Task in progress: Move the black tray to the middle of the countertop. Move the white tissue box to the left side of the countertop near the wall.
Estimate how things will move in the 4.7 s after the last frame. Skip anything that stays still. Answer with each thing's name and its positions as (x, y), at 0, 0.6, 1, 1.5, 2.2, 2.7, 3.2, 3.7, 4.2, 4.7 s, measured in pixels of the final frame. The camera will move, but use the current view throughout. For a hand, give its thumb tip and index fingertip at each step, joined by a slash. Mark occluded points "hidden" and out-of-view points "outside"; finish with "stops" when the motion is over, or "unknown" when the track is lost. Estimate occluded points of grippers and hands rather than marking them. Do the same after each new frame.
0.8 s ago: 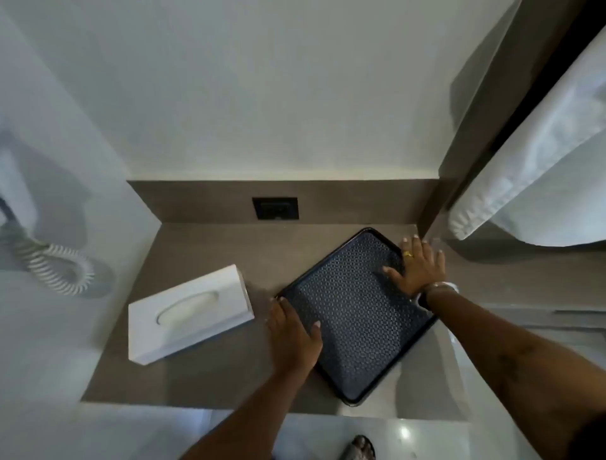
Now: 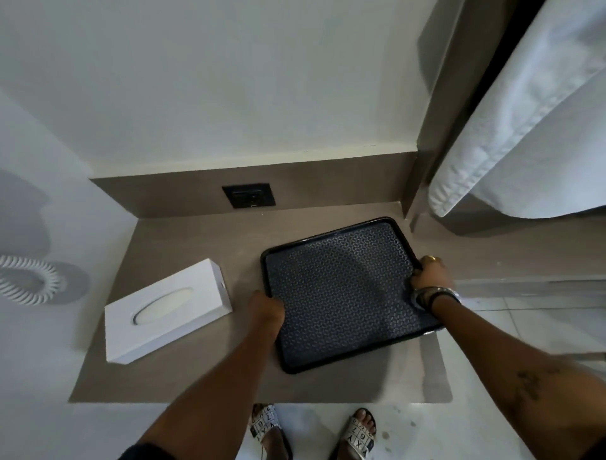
black textured tray: (347, 292) (331, 295) (328, 292) (330, 289) (325, 253) stops
white tissue box: (166, 309) (166, 309) (166, 309) (166, 309) (166, 309) (166, 309) (166, 309) (161, 301) (149, 292) (135, 259)
left hand: (273, 302)/(271, 302) (262, 292)/(257, 293) (300, 323)/(270, 303) (317, 381)/(298, 336) (312, 330)/(295, 292) (288, 319)/(272, 278) (184, 328)/(167, 274) (171, 331)/(157, 275) (169, 313)/(142, 266) (165, 258)/(113, 250)
right hand: (415, 276)/(419, 271) (405, 293)/(403, 292) (366, 329)/(391, 300) (335, 380)/(354, 339) (329, 326)/(345, 295) (307, 344)/(319, 304) (221, 367)/(237, 325) (205, 370)/(227, 325) (206, 366)/(226, 324) (210, 363)/(228, 325)

